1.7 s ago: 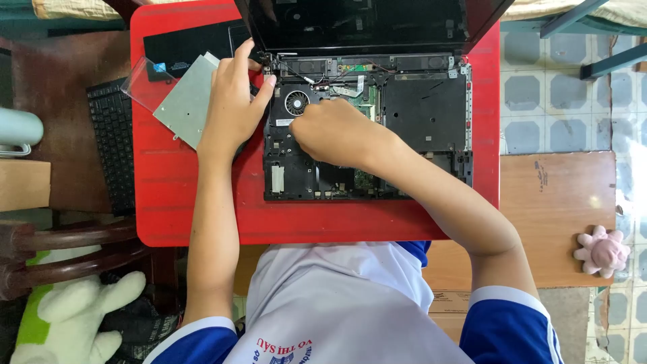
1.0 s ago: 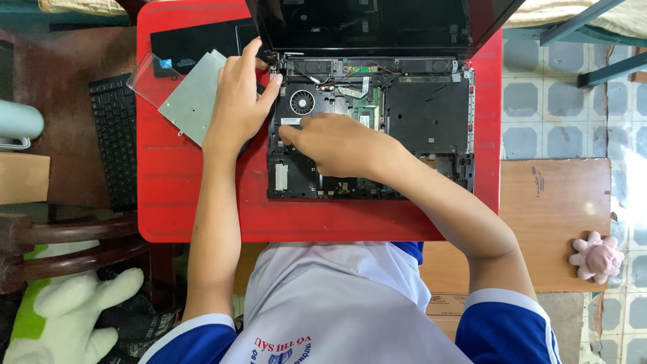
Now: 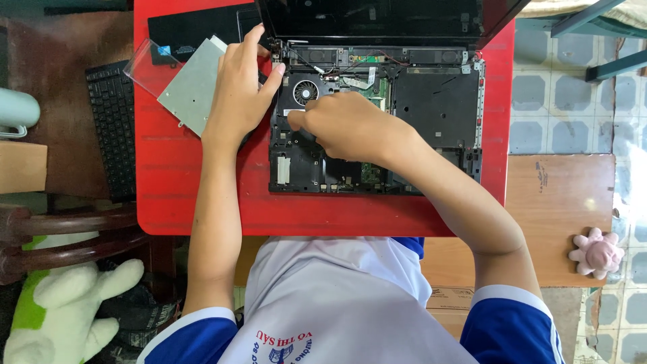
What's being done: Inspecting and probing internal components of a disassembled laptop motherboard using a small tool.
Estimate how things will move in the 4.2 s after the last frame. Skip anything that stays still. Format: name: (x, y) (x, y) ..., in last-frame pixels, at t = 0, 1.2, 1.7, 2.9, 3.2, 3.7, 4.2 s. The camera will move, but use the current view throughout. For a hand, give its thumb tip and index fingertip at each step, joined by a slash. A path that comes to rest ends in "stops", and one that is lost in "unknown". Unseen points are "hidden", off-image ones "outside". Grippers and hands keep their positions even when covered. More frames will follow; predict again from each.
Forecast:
right hand: (331, 132)/(301, 126) (336, 136)/(302, 131) (326, 129)/(319, 127) (327, 137)/(309, 125) (307, 128)/(322, 131) (319, 127)/(313, 121) (323, 140)/(306, 123)

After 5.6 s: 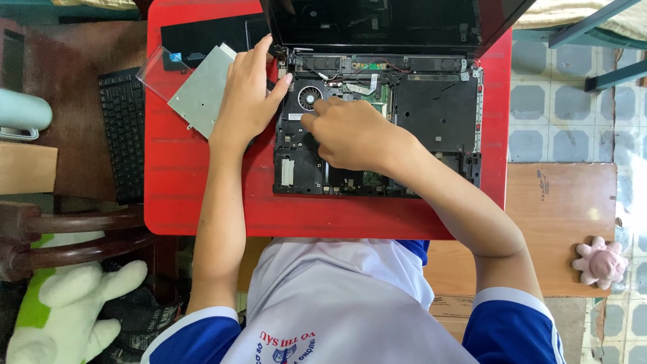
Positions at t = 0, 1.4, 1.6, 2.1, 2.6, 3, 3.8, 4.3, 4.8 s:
small screwdriver: hidden hidden hidden hidden hidden (306, 126) (316, 125) (322, 125) (324, 122)
left hand: (286, 75)/(274, 37) (287, 76)/(274, 38) (288, 75)/(273, 40) (282, 63)/(269, 23) (276, 56)/(283, 33) (276, 56)/(287, 39) (327, 157)/(330, 106) (330, 145)/(330, 119) (334, 148)/(333, 115)
right hand: (329, 141)/(316, 126) (330, 140)/(328, 139) (327, 140)/(334, 142) (333, 143)/(323, 137) (325, 131)/(334, 142) (340, 135)/(316, 127) (327, 140)/(324, 139) (332, 136)/(344, 134) (359, 142)/(337, 142)

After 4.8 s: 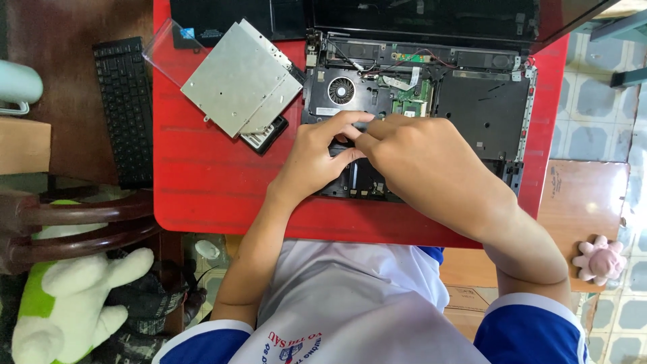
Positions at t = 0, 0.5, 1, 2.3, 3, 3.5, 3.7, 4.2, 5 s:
left hand: (366, 152)/(370, 118) (364, 147)/(375, 125) (366, 150)/(370, 120) (355, 139)/(356, 140) (357, 142)/(355, 134) (343, 148)/(341, 146) (357, 150)/(363, 129) (350, 149)/(361, 135) (347, 142)/(354, 137)
right hand: (400, 151)/(374, 150) (394, 141)/(390, 150) (365, 134)/(373, 140) (367, 136)/(366, 144) (353, 138)/(353, 146) (357, 136)/(350, 140) (360, 141)/(356, 151) (366, 137)/(368, 149) (361, 143)/(357, 141)

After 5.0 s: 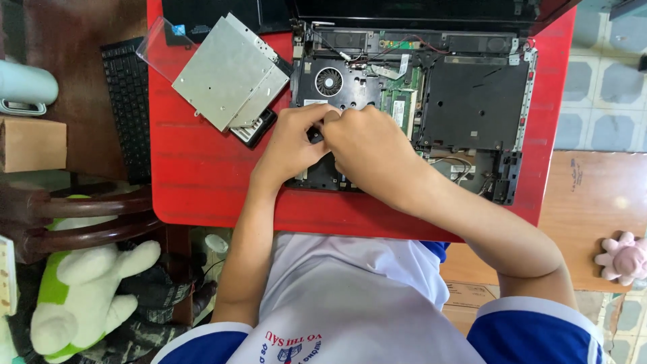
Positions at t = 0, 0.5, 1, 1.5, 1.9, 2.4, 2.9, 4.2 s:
small screwdriver: hidden hidden (299, 97) (302, 105) (296, 110) hidden hidden hidden
left hand: (334, 136)/(340, 130) (323, 130)/(341, 100) (313, 114)/(318, 108) (296, 128)/(320, 118) (296, 130)/(313, 124) (313, 148)/(315, 127) (308, 131)/(302, 133) (306, 137)/(307, 131)
right hand: (349, 136)/(345, 134) (363, 121)/(361, 119) (341, 131)/(328, 127) (339, 139)/(324, 131) (337, 137)/(321, 128) (316, 140)/(320, 130) (324, 127)/(318, 123) (305, 125)/(312, 128)

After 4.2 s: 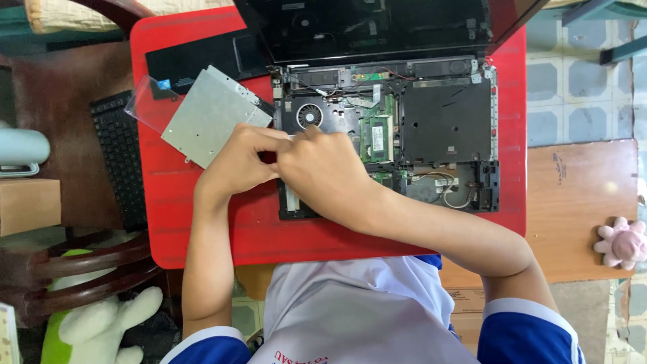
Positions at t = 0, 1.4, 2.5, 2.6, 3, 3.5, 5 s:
left hand: (295, 168)/(295, 163) (296, 174)/(303, 168) (289, 165)/(295, 160) (295, 168)/(308, 151) (288, 169)/(298, 154) (288, 166)/(296, 155) (296, 169)/(301, 153)
right hand: (292, 159)/(299, 161) (292, 173)/(296, 181) (300, 160)/(300, 164) (300, 158)/(302, 161) (297, 157)/(299, 162) (298, 159)/(299, 164) (299, 161)/(293, 169)

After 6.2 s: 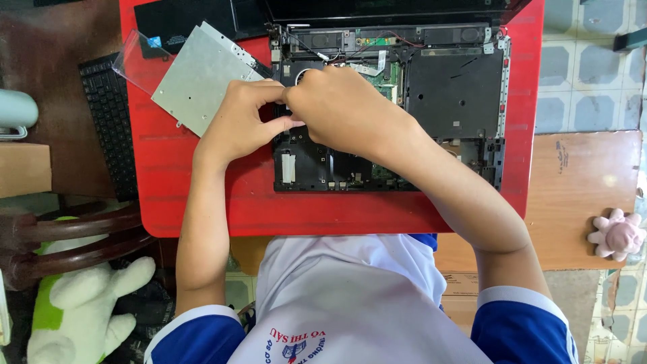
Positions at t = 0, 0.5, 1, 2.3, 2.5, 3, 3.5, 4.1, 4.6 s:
left hand: (295, 121)/(297, 117) (302, 127)/(293, 117) (290, 118)/(282, 127) (292, 108)/(289, 122) (286, 117)/(277, 125) (297, 116)/(286, 122) (287, 117)/(283, 128) (303, 119)/(287, 127) (286, 116)/(281, 130)
right hand: (309, 111)/(314, 114) (293, 107)/(299, 108) (297, 113)/(295, 116) (300, 95)/(306, 98) (295, 100)/(301, 103) (296, 106)/(302, 107) (289, 106)/(295, 107) (287, 110)/(296, 101) (294, 107)/(298, 109)

